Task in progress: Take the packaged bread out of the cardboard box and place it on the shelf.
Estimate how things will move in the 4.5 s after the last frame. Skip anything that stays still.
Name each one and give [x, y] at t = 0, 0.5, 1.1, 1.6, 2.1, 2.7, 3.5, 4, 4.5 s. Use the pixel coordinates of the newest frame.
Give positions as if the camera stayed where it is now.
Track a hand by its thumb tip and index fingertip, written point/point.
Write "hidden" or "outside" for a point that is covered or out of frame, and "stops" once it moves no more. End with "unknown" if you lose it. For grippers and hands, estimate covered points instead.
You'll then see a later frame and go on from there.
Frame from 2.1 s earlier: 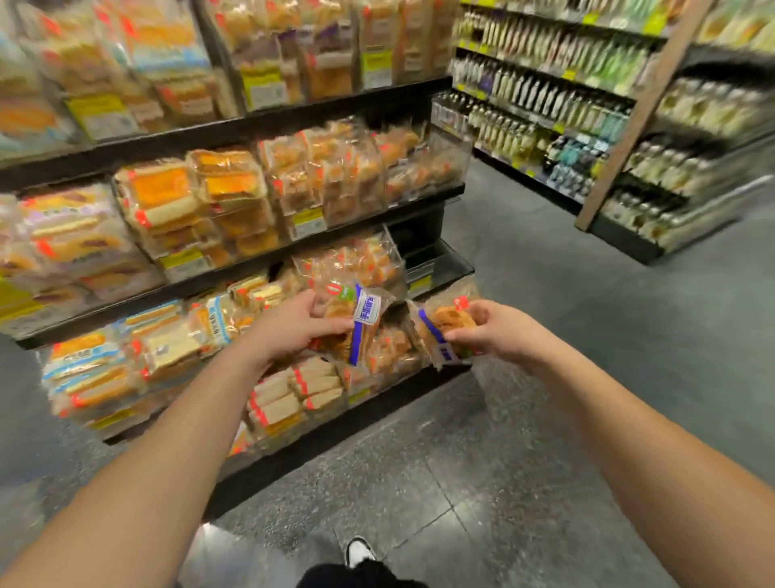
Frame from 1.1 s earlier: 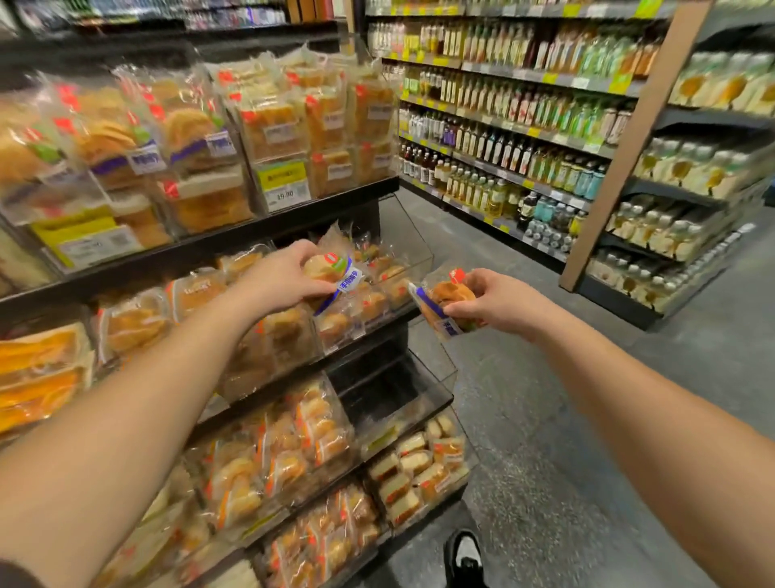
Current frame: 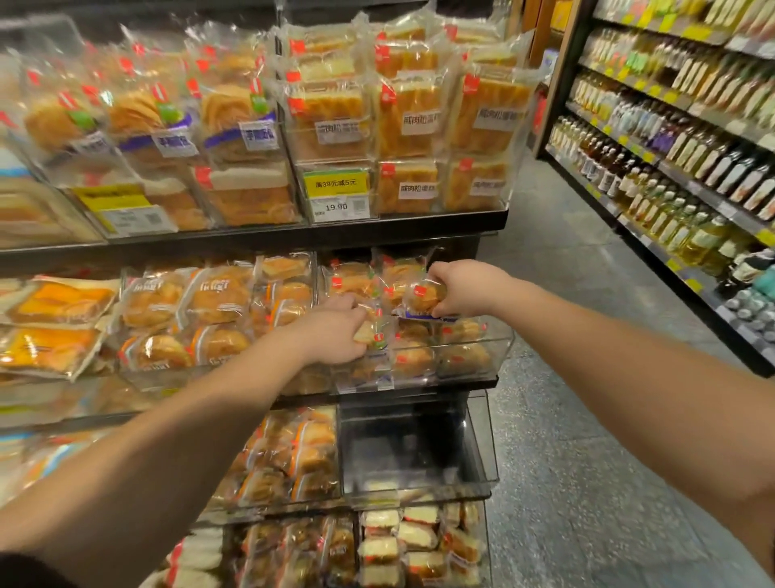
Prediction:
wrapped bread with blue stripe: [421, 295] [411, 312] [407, 315] [411, 316] [411, 316] hidden hidden hidden hidden
left hand: [366, 344]/[358, 320] [360, 343]/[369, 325] [364, 336]/[356, 323] [329, 324]/[328, 305] outside outside outside outside outside
right hand: [429, 315]/[427, 278] [417, 322]/[409, 294] [409, 320]/[398, 289] [409, 296]/[404, 260] [71, 503]/[125, 444] outside outside outside outside

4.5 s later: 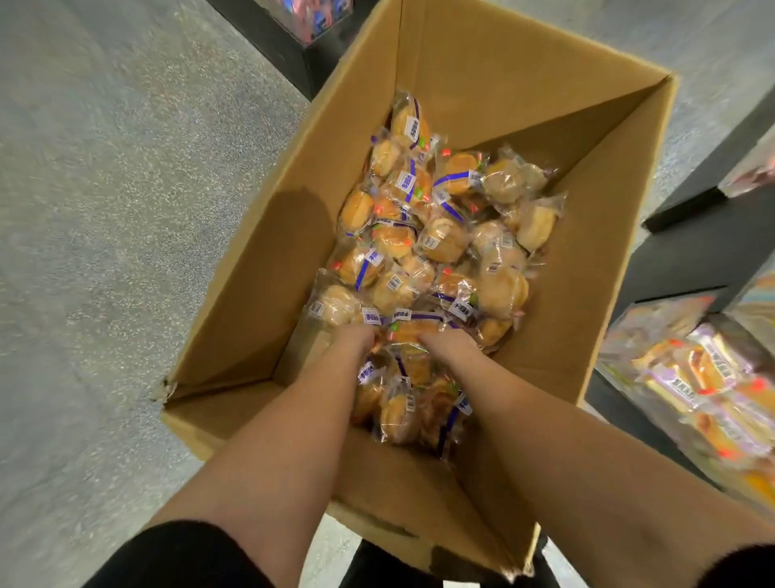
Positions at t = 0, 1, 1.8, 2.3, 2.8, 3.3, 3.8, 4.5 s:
wrapped bread with blue stripe: hidden [352, 303] outside hidden hidden hidden hidden hidden
wrapped bread with blue stripe: [418, 327] [437, 302] hidden hidden hidden hidden hidden hidden
left hand: [379, 336]/[374, 336] [385, 319]/[372, 313] outside unknown
right hand: [418, 333]/[431, 344] [437, 313]/[461, 294] unknown

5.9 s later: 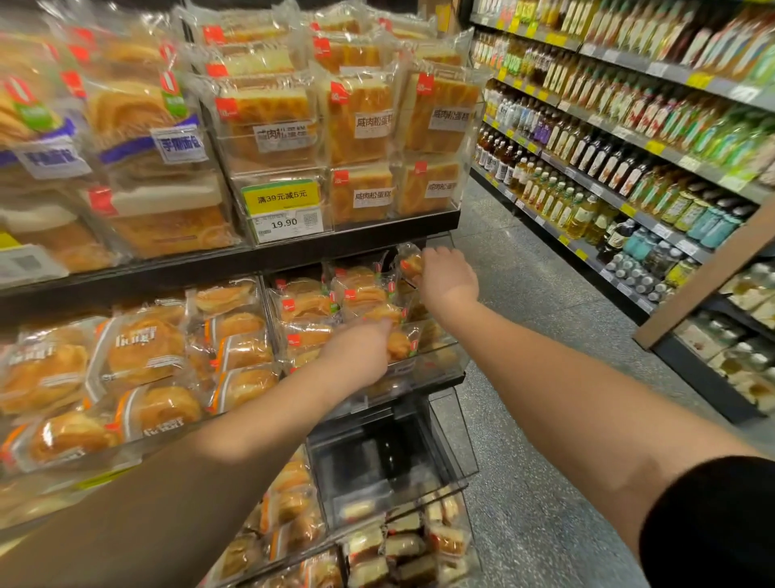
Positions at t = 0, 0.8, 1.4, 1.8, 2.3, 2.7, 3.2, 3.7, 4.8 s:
wrapped bread with blue stripe: [412, 265] [398, 271] [396, 266] [397, 264] [407, 274] [407, 274] hidden hidden hidden
left hand: [376, 354]/[389, 322] [391, 352]/[388, 324] [385, 345]/[378, 320] [377, 340]/[364, 336] [346, 362]/[330, 344] outside unknown
right hand: [423, 272]/[429, 252] [426, 268]/[415, 247] [437, 291]/[397, 258] [437, 286]/[402, 256] [444, 323]/[435, 296] [330, 563]/[318, 513] outside unknown

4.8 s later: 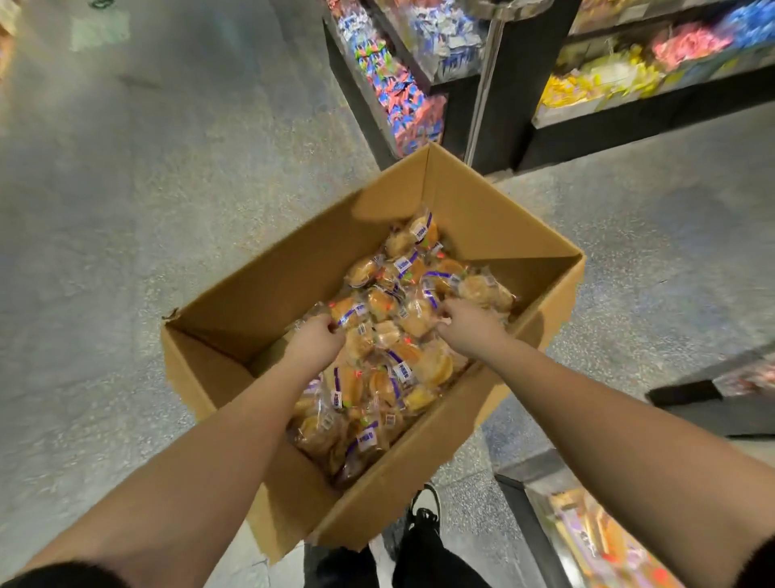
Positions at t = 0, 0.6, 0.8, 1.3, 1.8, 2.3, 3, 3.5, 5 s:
wrapped bread with blue stripe: [362, 272] [362, 272] [362, 272] [365, 271] [355, 278] [389, 346] outside outside hidden
wrapped bread with blue stripe: [423, 229] [423, 229] [423, 229] [419, 227] [411, 234] [451, 331] outside hidden hidden
left hand: [338, 330]/[337, 331] [352, 291]/[338, 281] [360, 290]/[346, 281] [363, 284]/[358, 283] [355, 281]/[347, 285] [384, 340]/[395, 344] outside/[470, 535] unknown
right hand: [438, 320]/[437, 311] [434, 252]/[433, 233] [437, 231]/[448, 220] [410, 227]/[415, 237] [397, 233]/[412, 243] [450, 360]/[451, 318] outside unknown

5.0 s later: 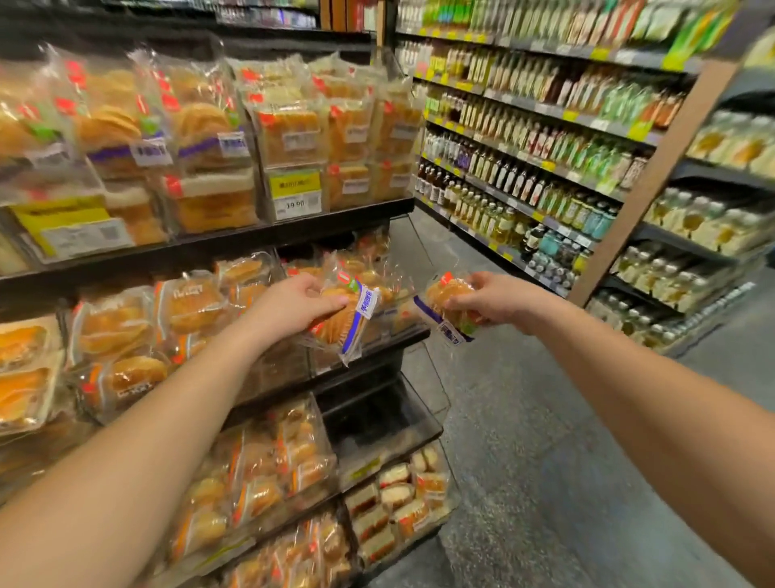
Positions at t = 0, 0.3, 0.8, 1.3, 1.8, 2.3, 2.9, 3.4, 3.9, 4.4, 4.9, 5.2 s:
wrapped bread with blue stripe: [344, 315] [341, 293] [352, 301] [357, 302] [359, 301] [358, 300] [381, 269] [409, 257] [423, 248] [392, 268] [386, 274] [386, 266]
wrapped bread with blue stripe: [448, 304] [438, 262] [407, 250] [375, 254] [369, 257] [374, 253] hidden hidden [371, 246] stops
left hand: [353, 292]/[322, 279] [354, 270]/[327, 263] [367, 274]/[336, 262] [373, 277]/[341, 274] [373, 276]/[345, 274] [371, 276]/[346, 277] [386, 243]/[373, 243] [401, 247]/[392, 235] [406, 285]/[378, 261] [394, 295]/[360, 266] [393, 294]/[357, 269] [391, 295]/[354, 270]
right hand: [440, 301]/[456, 287] [430, 256]/[443, 254] [408, 246]/[417, 248] [389, 252]/[387, 253] [389, 259]/[374, 256] [399, 249]/[386, 247] [388, 256]/[373, 248] [415, 230]/[400, 211] [417, 249]/[428, 242] [396, 270]/[378, 249] [403, 268]/[377, 261] [400, 267]/[385, 241]

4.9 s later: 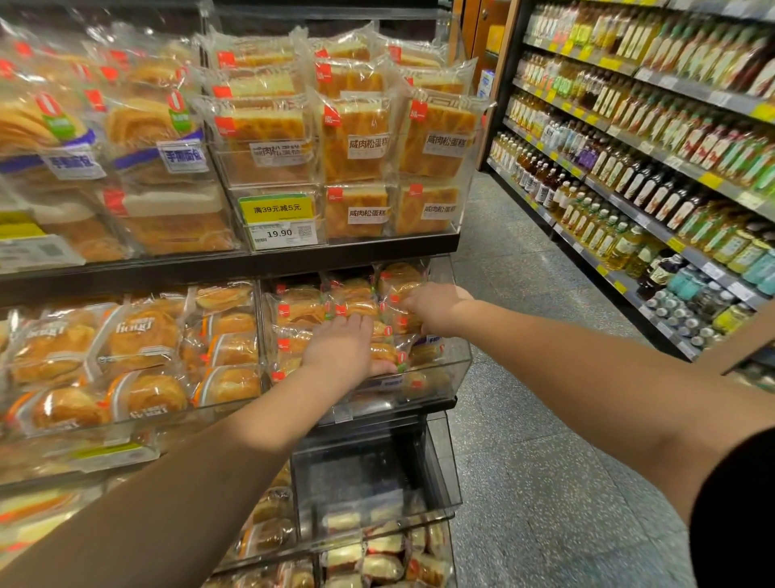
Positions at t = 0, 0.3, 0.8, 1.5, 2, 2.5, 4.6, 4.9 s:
left hand: [398, 363]/[366, 314] [396, 363]/[363, 315] [381, 368]/[361, 323] outside unknown
right hand: [431, 321]/[402, 302] [426, 320]/[414, 281] [458, 332]/[447, 303] outside outside unknown

